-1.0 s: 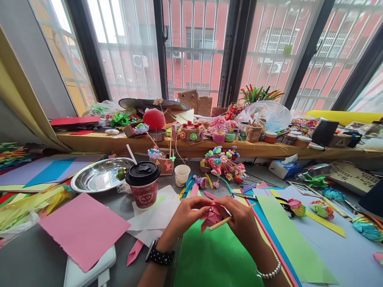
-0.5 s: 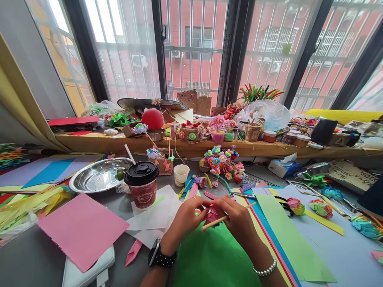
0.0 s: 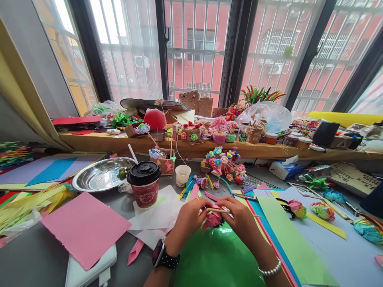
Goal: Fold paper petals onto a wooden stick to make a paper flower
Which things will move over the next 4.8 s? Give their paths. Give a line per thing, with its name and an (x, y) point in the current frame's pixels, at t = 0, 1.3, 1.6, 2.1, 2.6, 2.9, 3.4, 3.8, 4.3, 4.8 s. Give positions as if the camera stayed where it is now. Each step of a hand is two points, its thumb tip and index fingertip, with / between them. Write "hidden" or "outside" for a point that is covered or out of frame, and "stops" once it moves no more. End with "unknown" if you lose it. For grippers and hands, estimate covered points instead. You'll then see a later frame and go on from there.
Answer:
pink and blue paper flower: (213, 218) (217, 210) (211, 198) (216, 198) (215, 194) (216, 194) (212, 198) stops
wooden stick: (228, 211) (241, 227) (245, 207) (238, 214) (231, 221) (232, 224) (231, 229) (230, 226) (230, 225) (231, 221)
left hand: (208, 210)/(214, 210) (213, 202)/(221, 204) (211, 202)/(209, 191) (217, 208)/(216, 190) (207, 193)/(211, 190) (207, 192)/(214, 195) (204, 193)/(209, 193) (207, 193)/(205, 183) (210, 197)/(209, 187) (208, 196)/(206, 185)
right hand: (221, 209)/(215, 207) (230, 205)/(223, 197) (231, 199)/(227, 196) (224, 206)/(226, 209) (222, 208)/(216, 208) (223, 207)/(218, 207) (219, 212)/(218, 213) (220, 209)/(218, 206) (215, 212)/(216, 214) (217, 209)/(218, 212)

